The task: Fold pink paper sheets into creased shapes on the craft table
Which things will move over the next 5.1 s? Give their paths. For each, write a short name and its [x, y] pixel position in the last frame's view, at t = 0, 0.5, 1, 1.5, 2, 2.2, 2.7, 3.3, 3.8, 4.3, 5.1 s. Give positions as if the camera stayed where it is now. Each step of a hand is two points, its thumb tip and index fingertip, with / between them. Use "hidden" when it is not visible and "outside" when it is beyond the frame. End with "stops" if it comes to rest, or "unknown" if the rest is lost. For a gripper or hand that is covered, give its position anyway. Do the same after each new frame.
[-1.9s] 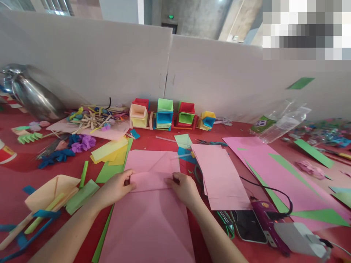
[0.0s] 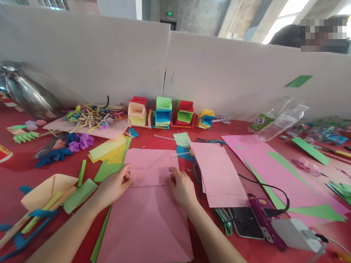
pink paper sheet with diagonal crease: [151, 174] [152, 174] [152, 171] [153, 171] [153, 171] [152, 171] [153, 172] [153, 172] [152, 175] [154, 166] [157, 176]
left hand: [132, 178]/[134, 166] [131, 178]/[133, 166] [155, 217]/[160, 184] unknown
right hand: [170, 179]/[168, 171] [170, 178]/[169, 170] [168, 178]/[169, 169] [173, 179]/[170, 169] [173, 180]/[170, 168] [173, 180]/[170, 168] [171, 182]/[172, 164] [170, 199]/[162, 187] [167, 198]/[162, 188] [157, 185]/[153, 183] [172, 173]/[162, 174]

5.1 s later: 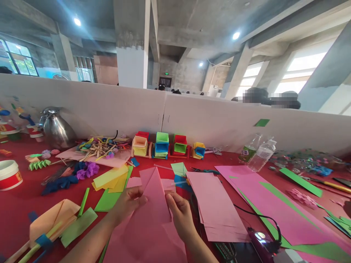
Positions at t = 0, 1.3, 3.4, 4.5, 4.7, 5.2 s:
pink paper sheet with diagonal crease: [155, 199] [142, 216] [144, 213] [152, 234] [156, 227] [150, 234]
left hand: [149, 196]/[150, 196] [148, 191]/[147, 193] [132, 177]/[132, 181] [153, 215]/[148, 214] [150, 206]/[152, 201] [152, 200]/[150, 207]
right hand: [168, 194]/[160, 197] [154, 212]/[156, 218] [159, 207]/[160, 213] [174, 195]/[163, 182] [168, 196]/[167, 182] [160, 201]/[160, 196]

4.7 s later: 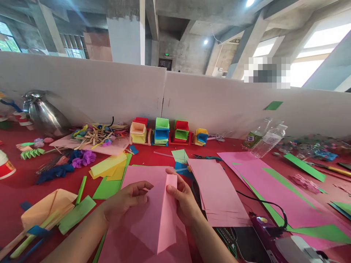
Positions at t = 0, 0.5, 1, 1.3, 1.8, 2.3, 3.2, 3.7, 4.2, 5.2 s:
pink paper sheet with diagonal crease: [156, 218] [150, 225] [149, 234] [147, 236] [146, 234] [144, 234] [144, 237] [139, 228] stops
left hand: [149, 197]/[152, 191] [151, 190]/[149, 197] [155, 195]/[152, 203] [156, 196]/[153, 203] [155, 195]/[154, 202] [153, 196]/[151, 204] [153, 201]/[150, 207] [148, 187]/[147, 193] [146, 205]/[154, 189] unknown
right hand: [169, 187]/[168, 171] [161, 191]/[160, 185] [158, 195]/[159, 198] [156, 200]/[158, 200] [157, 197]/[158, 199] [155, 199]/[156, 201] [157, 205]/[159, 205] [160, 190]/[160, 183] [163, 188]/[158, 185] [166, 190]/[159, 184]

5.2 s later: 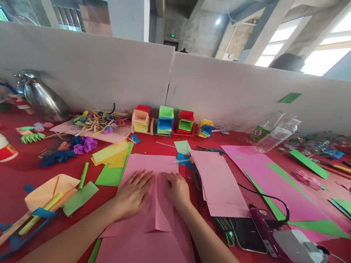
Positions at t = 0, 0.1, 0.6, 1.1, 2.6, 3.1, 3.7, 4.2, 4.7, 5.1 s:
pink paper sheet with diagonal crease: [143, 212] [143, 212] [143, 212] [148, 192] [143, 176] [144, 177] [145, 177] [145, 178] [146, 178] [143, 175]
right hand: [169, 180]/[161, 173] [169, 180]/[161, 173] [170, 181]/[163, 174] [169, 176]/[163, 171] [166, 181]/[162, 172] [167, 181]/[162, 174] [167, 181]/[162, 176] [169, 183]/[163, 177] [174, 183]/[167, 177] [173, 179]/[171, 171]

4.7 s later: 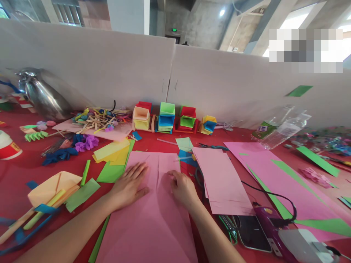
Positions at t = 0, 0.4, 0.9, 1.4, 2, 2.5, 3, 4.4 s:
pink paper sheet with diagonal crease: [147, 175] [144, 172] [119, 169] [129, 177] [160, 168] [159, 173] [161, 173] [148, 176]
pink rectangular paper strip: [167, 169] [168, 170] [156, 163] [119, 168] stops
left hand: [148, 189]/[148, 168] [145, 183]/[137, 167] [127, 159]/[132, 160] [144, 176]/[146, 182] [151, 164]/[159, 164] [155, 175]/[161, 165] [145, 169]/[145, 162] [143, 170]/[143, 169]
right hand: [175, 181]/[168, 174] [175, 176]/[173, 168] [163, 170]/[161, 173] [153, 162]/[155, 153] [161, 181]/[167, 159] [153, 190]/[163, 161] [171, 174]/[166, 175] [155, 202]/[148, 183]

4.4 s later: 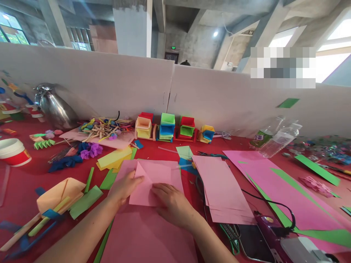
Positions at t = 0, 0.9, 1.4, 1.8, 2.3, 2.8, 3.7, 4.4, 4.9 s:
pink paper sheet with diagonal crease: [149, 183] [154, 181] [156, 193] [155, 197] [149, 199] [150, 195] [149, 196] [150, 195] [153, 195]
left hand: [145, 177]/[144, 177] [150, 193]/[152, 181] [143, 209]/[154, 212] [145, 209]/[146, 214] [148, 230]/[162, 216] [150, 236]/[161, 224] [145, 233]/[160, 221] [147, 237]/[160, 221] [146, 237]/[159, 221]
right hand: [157, 209]/[150, 190] [165, 190]/[165, 195] [176, 211]/[166, 214] [171, 219]/[165, 213] [172, 208]/[168, 188] [172, 201]/[165, 196] [172, 200]/[166, 192] [176, 205]/[170, 199] [164, 222]/[160, 221]

